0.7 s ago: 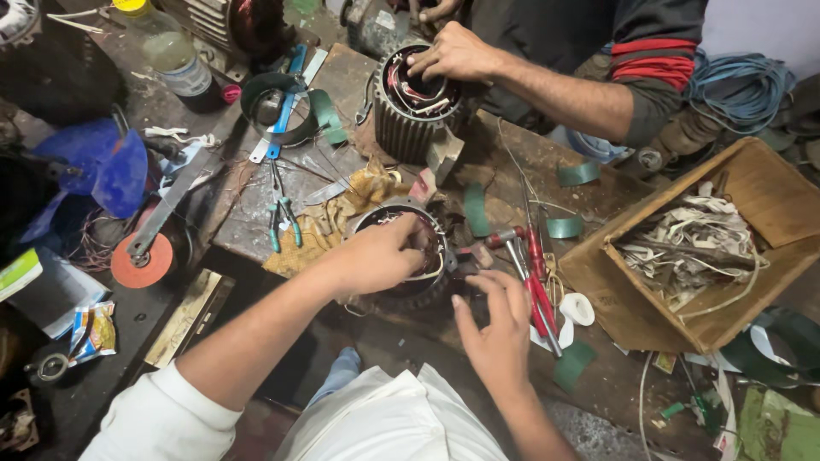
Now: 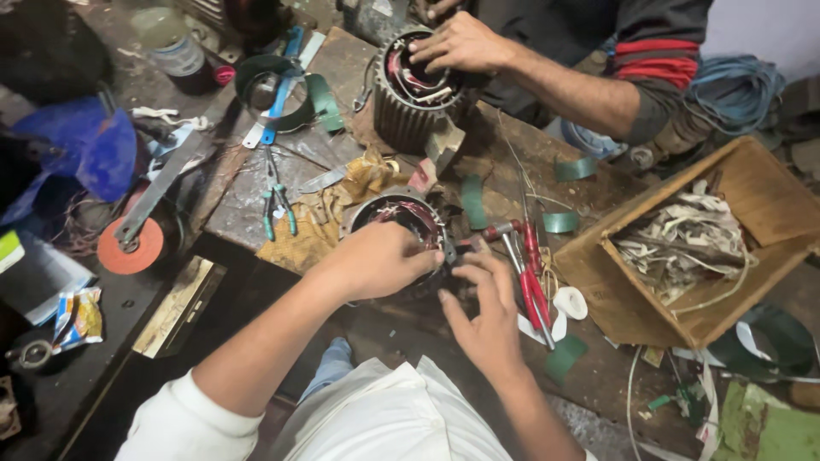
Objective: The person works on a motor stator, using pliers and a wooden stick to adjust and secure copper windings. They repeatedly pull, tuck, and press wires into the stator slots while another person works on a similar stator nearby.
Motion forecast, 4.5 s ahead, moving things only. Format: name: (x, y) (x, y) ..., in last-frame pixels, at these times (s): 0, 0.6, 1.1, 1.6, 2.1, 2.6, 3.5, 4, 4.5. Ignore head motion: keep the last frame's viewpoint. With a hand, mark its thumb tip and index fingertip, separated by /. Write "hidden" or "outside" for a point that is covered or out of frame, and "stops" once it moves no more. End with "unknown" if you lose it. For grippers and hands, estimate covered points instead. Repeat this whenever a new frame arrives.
short grey finned motor stator with copper windings: (398, 243) (398, 243) (398, 243) (398, 243) (398, 243) (398, 243) (399, 246) (412, 255) (409, 253)
left hand: (432, 250)/(411, 265) (378, 186)/(409, 206) (338, 146)/(316, 108) (384, 292)/(394, 273) (377, 296)/(394, 272) (358, 265)/(359, 243) (384, 267)/(344, 242) (411, 282)/(351, 234) (396, 270)/(368, 202)
right hand: (446, 294)/(453, 271) (427, 287)/(420, 267) (440, 280)/(443, 265) (438, 266)/(440, 263) (436, 250)/(441, 245) (462, 256)/(469, 251) (417, 177)/(418, 151) (423, 189)/(408, 180) (448, 205)/(441, 192)

